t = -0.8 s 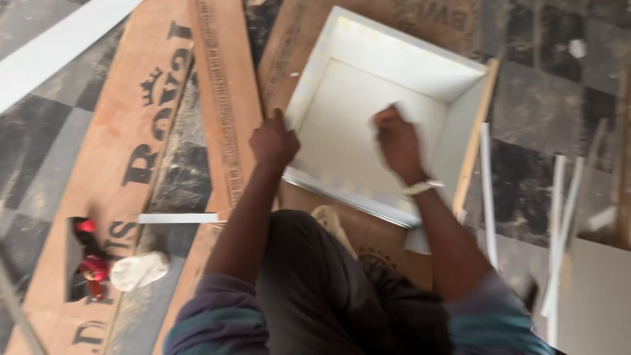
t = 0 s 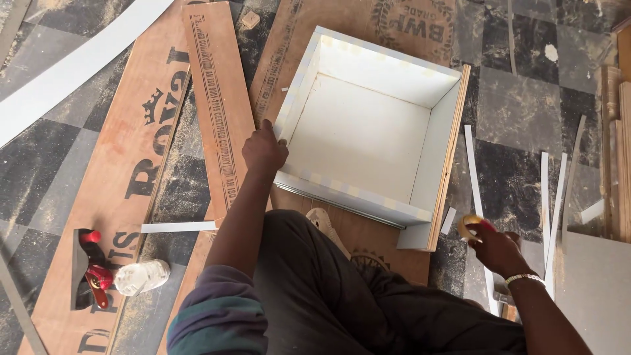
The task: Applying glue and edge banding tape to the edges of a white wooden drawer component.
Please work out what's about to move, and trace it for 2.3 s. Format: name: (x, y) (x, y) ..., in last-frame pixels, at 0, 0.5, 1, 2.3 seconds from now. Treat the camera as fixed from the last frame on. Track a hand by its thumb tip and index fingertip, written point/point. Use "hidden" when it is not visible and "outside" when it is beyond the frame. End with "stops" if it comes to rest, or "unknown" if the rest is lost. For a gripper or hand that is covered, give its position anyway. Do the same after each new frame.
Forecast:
white wooden drawer: (370, 135) (366, 129) (393, 112) (407, 111)
roll of masking tape: (471, 228) (501, 197) (537, 159) hidden
left hand: (284, 144)/(267, 133) (251, 161)/(243, 145) (320, 187)/(325, 183) (425, 167)/(437, 149)
right hand: (469, 242)/(470, 222) (407, 232)/(426, 203) (478, 178)/(498, 153) unknown

